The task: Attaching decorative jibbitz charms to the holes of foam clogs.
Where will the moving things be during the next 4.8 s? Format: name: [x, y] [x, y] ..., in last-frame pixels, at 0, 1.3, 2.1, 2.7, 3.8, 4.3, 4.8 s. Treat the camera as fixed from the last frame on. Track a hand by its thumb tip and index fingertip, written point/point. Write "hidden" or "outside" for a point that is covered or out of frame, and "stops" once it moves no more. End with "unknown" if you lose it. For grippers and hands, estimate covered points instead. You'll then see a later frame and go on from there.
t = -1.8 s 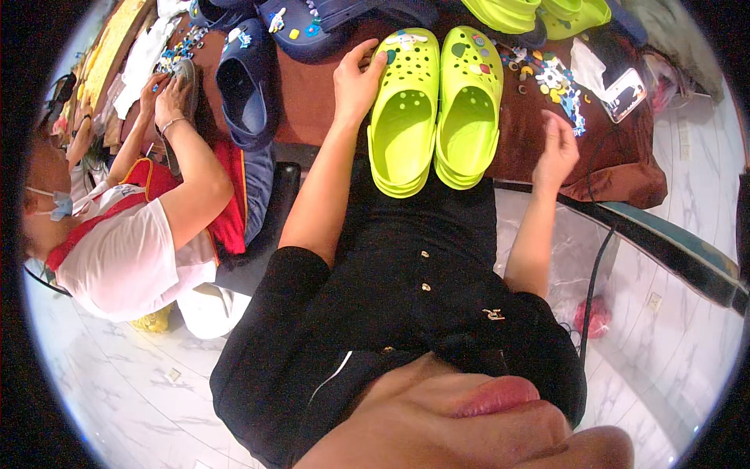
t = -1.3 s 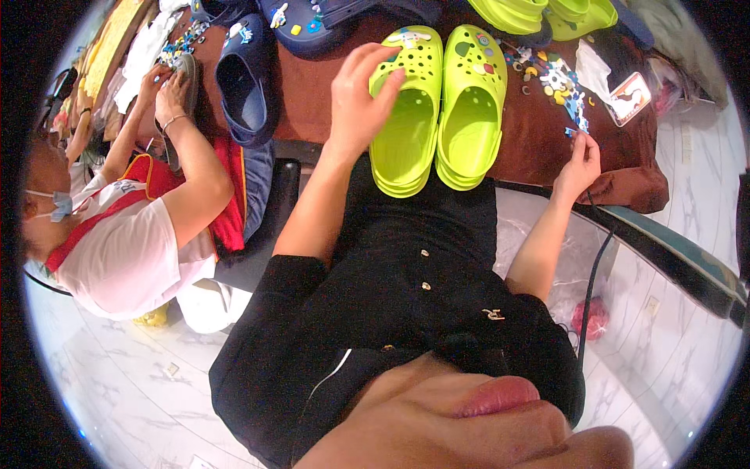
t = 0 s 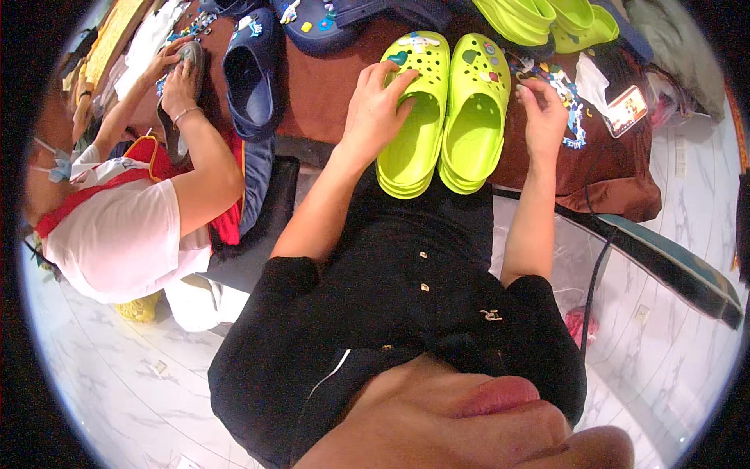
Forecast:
small round gray charm: [519, 86] [428, 57] [435, 54] [429, 60] hidden hidden hidden
right hand: [522, 90]/[525, 85] [434, 60]/[434, 52] [438, 60]/[444, 54] [432, 69]/[436, 62] [438, 72]/[428, 25] [433, 76]/[415, 33] [429, 75]/[416, 32]

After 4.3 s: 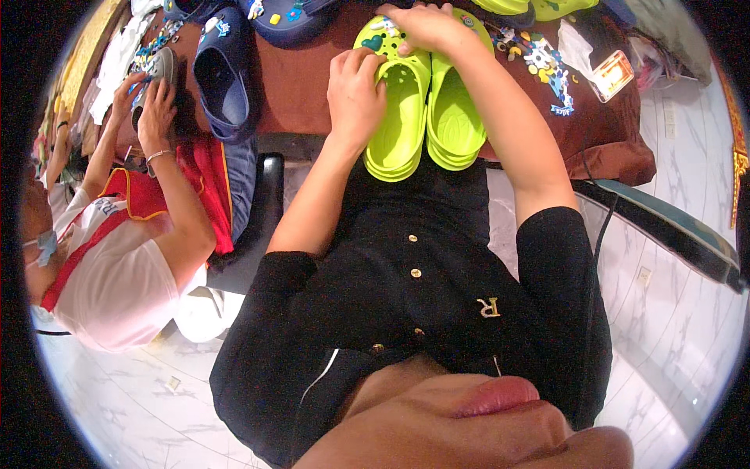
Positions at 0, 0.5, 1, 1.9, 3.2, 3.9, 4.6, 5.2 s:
right hand: [409, 54]/[386, 13] [405, 54]/[386, 11] [399, 50]/[381, 13] [407, 54]/[386, 13] [411, 48]/[411, 43] [410, 47]/[406, 42] [421, 46]/[419, 37] [419, 49]/[418, 40]

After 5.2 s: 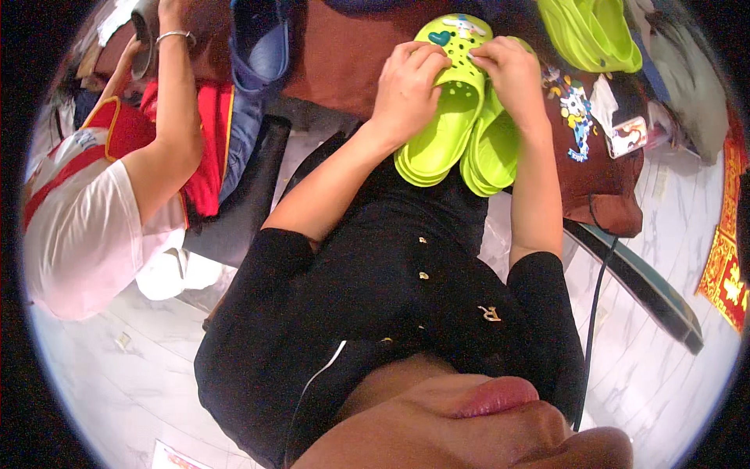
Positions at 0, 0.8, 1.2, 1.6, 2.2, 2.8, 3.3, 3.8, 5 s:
blue and white lettering charm: [577, 155] [577, 155] [577, 155] [577, 155] [577, 155] [574, 155] [570, 152] [572, 136] [453, 64]
right hand: [476, 61]/[478, 52] [470, 73]/[464, 60] [485, 78]/[467, 56] [547, 97]/[547, 85] [553, 133]/[555, 126] [569, 147]/[575, 142] [563, 147]/[569, 147] [564, 136]/[572, 129] [471, 77]/[471, 68]

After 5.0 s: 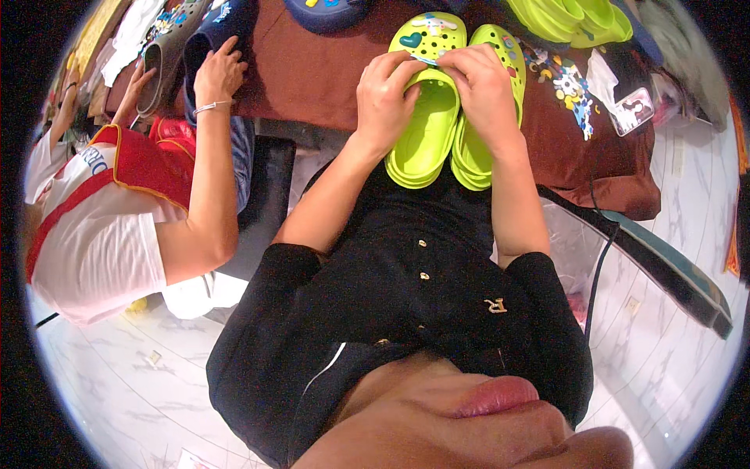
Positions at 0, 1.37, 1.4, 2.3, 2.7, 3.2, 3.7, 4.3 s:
blue and white lettering charm: [425, 61] [443, 73] stops
small dark charm: hidden hidden hidden hidden hidden [549, 91] [531, 91] [516, 78]
left hand: [416, 86]/[422, 67] [413, 80]/[415, 70] [412, 80]/[414, 71] [415, 81]/[424, 62] [418, 80]/[427, 58] [415, 83]/[426, 61] [425, 87]/[430, 61] [485, 103]/[480, 82]
right hand: [449, 71]/[446, 62] [456, 91]/[455, 65] [463, 92]/[464, 66] [545, 82]/[552, 74] [541, 83]/[547, 72] [543, 94]/[552, 87] [535, 98]/[540, 92] [520, 86]/[522, 81]

